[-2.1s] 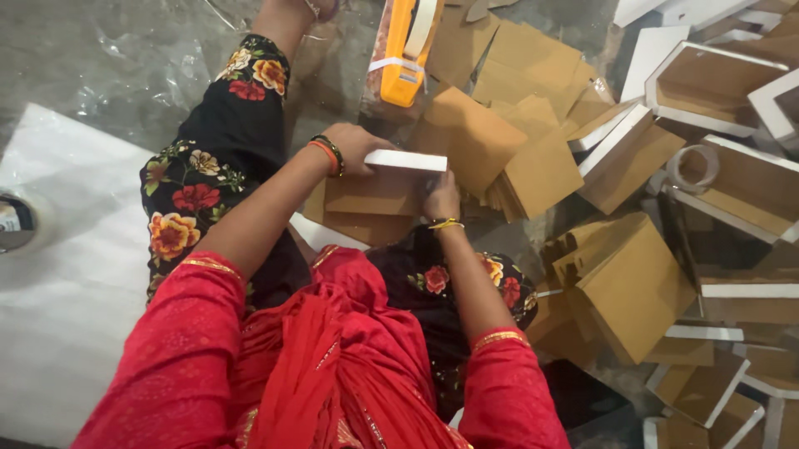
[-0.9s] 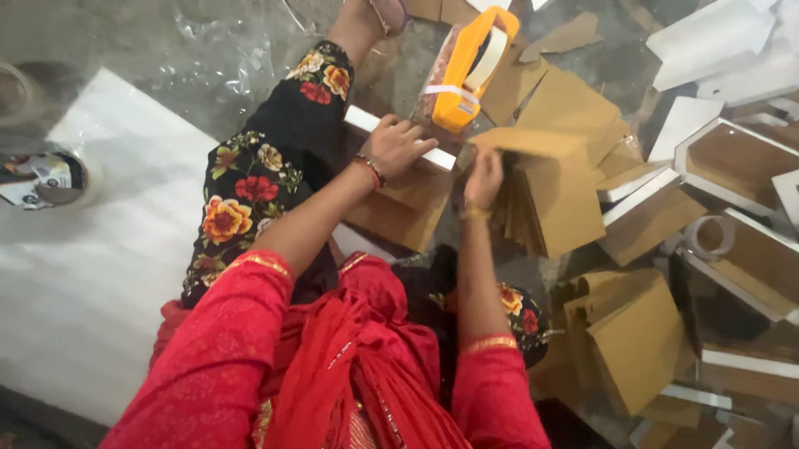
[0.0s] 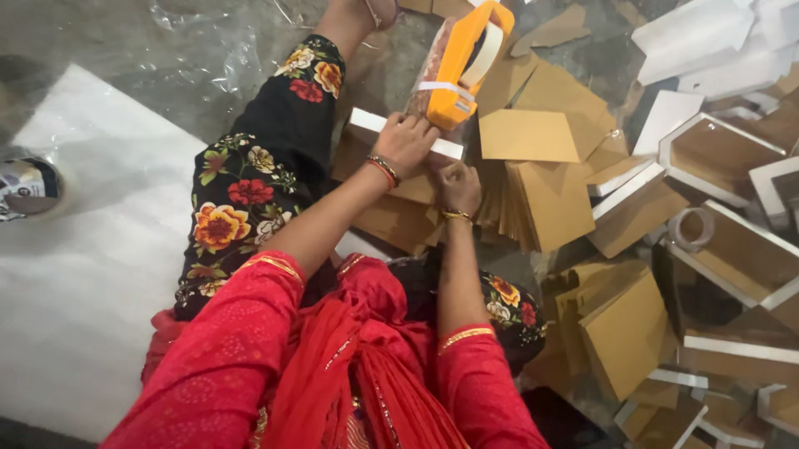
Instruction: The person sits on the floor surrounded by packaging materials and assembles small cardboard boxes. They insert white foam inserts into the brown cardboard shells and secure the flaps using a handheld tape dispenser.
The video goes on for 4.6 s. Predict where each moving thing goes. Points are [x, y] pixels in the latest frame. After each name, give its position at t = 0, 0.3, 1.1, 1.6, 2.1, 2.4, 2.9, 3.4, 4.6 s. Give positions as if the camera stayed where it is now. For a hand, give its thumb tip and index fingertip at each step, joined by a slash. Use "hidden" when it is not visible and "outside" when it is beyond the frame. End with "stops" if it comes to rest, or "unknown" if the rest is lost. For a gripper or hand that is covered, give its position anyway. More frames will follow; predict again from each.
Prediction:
L-shaped white foam piece with cardboard lining: [402, 150] [399, 152] [416, 163] [413, 161] [415, 160] [414, 162] [416, 163] [415, 160] [442, 147]
left hand: [426, 141]/[429, 137] [431, 146]/[430, 142] [442, 158]/[447, 157] [438, 157]/[443, 152] [440, 155]/[445, 153] [439, 156]/[444, 151] [439, 156]/[445, 152] [444, 160]/[445, 154] [400, 129]/[410, 111]
right hand: [442, 168]/[449, 174] [453, 125]/[452, 123] [453, 184]/[468, 157] [444, 178]/[454, 163] [450, 181]/[459, 161] [446, 177]/[464, 151] [454, 180]/[460, 159] [481, 160]/[506, 132] [487, 89]/[482, 95]

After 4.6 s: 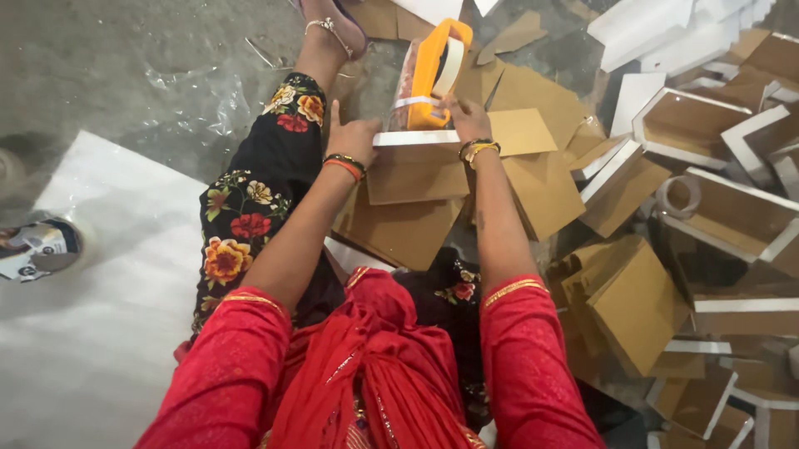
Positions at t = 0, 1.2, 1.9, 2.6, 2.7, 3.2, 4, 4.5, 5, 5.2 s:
L-shaped white foam piece with cardboard lining: [416, 160] [437, 182] [434, 204] [461, 169] [473, 159] [370, 166] [374, 163] [386, 179] [387, 192] [392, 192]
left hand: [373, 150]/[379, 131] [400, 170]/[405, 151] [416, 191]/[427, 182] [435, 186]/[426, 122] [439, 191]/[432, 129] [403, 161]/[417, 145] [398, 153]/[399, 148] [415, 178]/[422, 171] [387, 175]/[397, 160] [351, 153]/[355, 154]
right hand: [449, 98]/[446, 104] [420, 177]/[420, 182] [442, 187]/[463, 165] [473, 195]/[498, 170] [477, 189]/[500, 170] [440, 104]/[434, 99] [422, 163]/[427, 151] [436, 174]/[429, 171] [418, 201]/[424, 168] [432, 162]/[441, 148]

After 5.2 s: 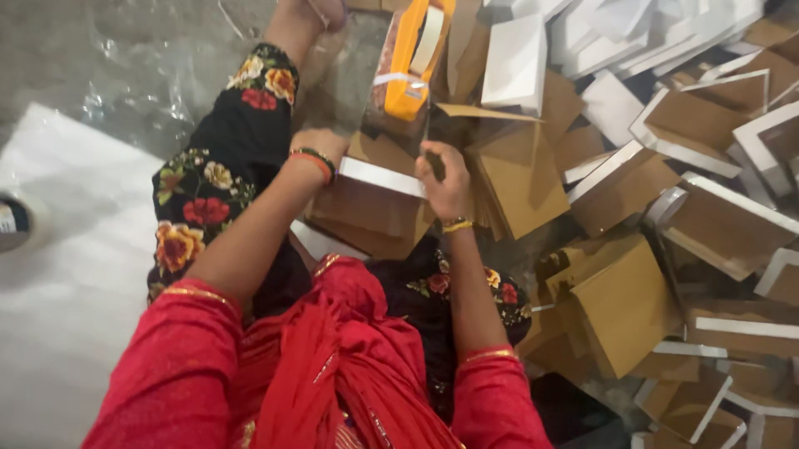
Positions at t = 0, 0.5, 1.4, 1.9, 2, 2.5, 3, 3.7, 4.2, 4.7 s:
L-shaped white foam piece with cardboard lining: [377, 191] [410, 188] [404, 184] [409, 188] [410, 187] [424, 189] [647, 219] [716, 334] stops
L-shaped white foam piece: [513, 62] [513, 62] [513, 62] [513, 62] [513, 62] [513, 62] [513, 62] [488, 90] [420, 109] [304, 222]
left hand: [339, 148]/[344, 149] [372, 171]/[382, 152] [367, 159]/[369, 151] [376, 164]/[383, 146] [378, 161]/[389, 149] [380, 162]/[392, 145] [369, 186]/[368, 167] [381, 195]/[387, 155] [360, 156]/[355, 138] [353, 144]/[355, 139]
right hand: [420, 162]/[430, 148] [420, 99]/[419, 102] [383, 180]/[384, 183] [406, 151]/[407, 149] [410, 156]/[414, 152] [459, 213]/[471, 181] [582, 235]/[576, 215] [512, 115]/[510, 111] [504, 187]/[492, 175] [353, 206]/[360, 172]

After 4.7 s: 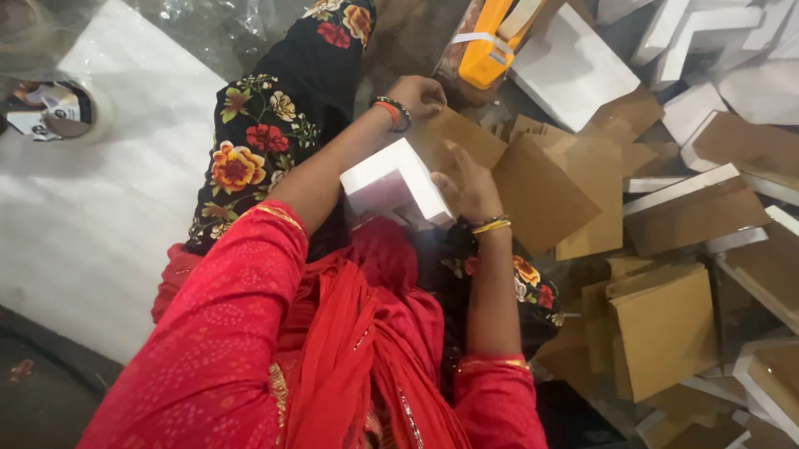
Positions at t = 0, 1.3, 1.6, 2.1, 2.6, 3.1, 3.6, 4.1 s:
L-shaped white foam piece: [397, 185] [386, 203] [475, 155] [420, 180] [441, 171] [451, 166] [441, 161] [446, 157]
small brown cardboard sheet: [543, 193] [543, 193] [543, 193] [543, 193] [543, 193] [579, 186] [426, 184] [432, 178]
large folded brown cardboard sheet: [452, 143] [452, 143] [452, 143] [448, 139] [438, 119] [434, 117] [429, 115] [434, 108]
left hand: [437, 107]/[440, 101] [432, 105]/[431, 96] [432, 105]/[433, 94] [447, 102]/[452, 95] [424, 144]/[455, 139] [427, 138]/[443, 130] [460, 144]/[459, 140] [428, 154]/[466, 134]
right hand: [432, 174]/[447, 139] [411, 199]/[404, 173] [517, 178]/[544, 160] [449, 183]/[445, 158] [455, 161]/[467, 137] [577, 203]/[609, 191] [444, 182]/[458, 161] [458, 160]/[462, 153]

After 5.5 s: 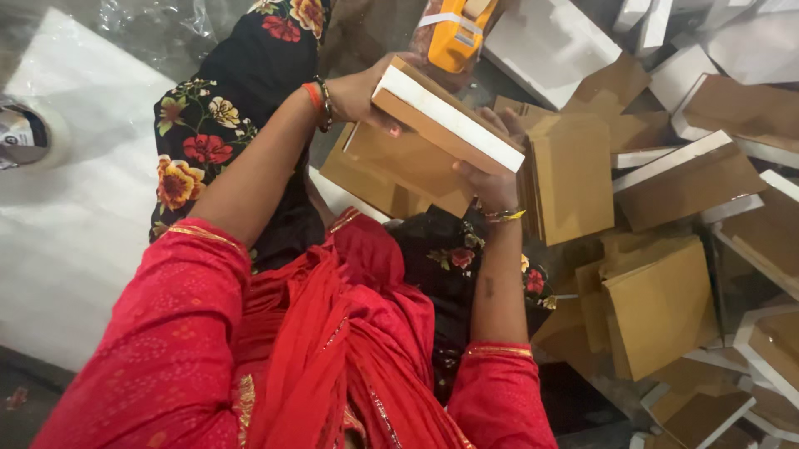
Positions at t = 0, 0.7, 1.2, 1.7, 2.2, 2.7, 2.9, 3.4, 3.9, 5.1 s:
L-shaped white foam piece: [443, 125] [403, 123] [391, 104] [390, 105] [395, 110] [408, 122] [406, 98] [388, 139] [403, 119] [398, 103]
small brown cardboard sheet: [424, 135] [395, 154] [394, 142] [387, 143] [389, 145] [399, 158] [417, 129] [397, 184] hidden hidden
large folded brown cardboard sheet: [437, 90] hidden hidden hidden hidden hidden hidden [394, 96] [409, 90] [406, 71]
left hand: [397, 133]/[419, 65] [412, 135]/[430, 86] [412, 100]/[420, 98] [413, 99]/[421, 95] [413, 102]/[421, 101] [428, 123]/[440, 126] [417, 108]/[435, 80] [404, 154]/[427, 128] [420, 142]/[434, 122] [406, 121]/[438, 113]
right hand: [452, 166]/[477, 129] [432, 146]/[444, 128] [492, 35]/[488, 45] [439, 135]/[441, 149] [463, 73]/[456, 73] [455, 131]/[450, 128] [464, 128]/[460, 111] [441, 134]/[435, 136] [491, 17]/[486, 30] [446, 116]/[448, 110]

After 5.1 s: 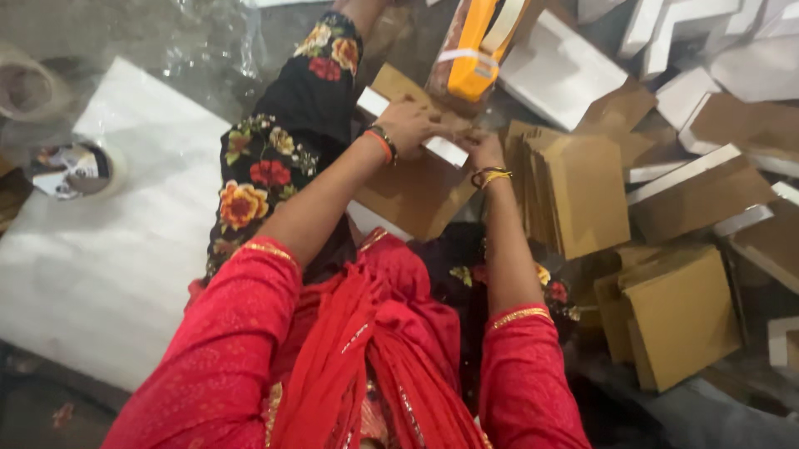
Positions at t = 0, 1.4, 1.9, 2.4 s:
right hand: [458, 141]/[460, 136] [445, 155]/[479, 133] [443, 153]/[482, 126] [440, 154]/[476, 127]

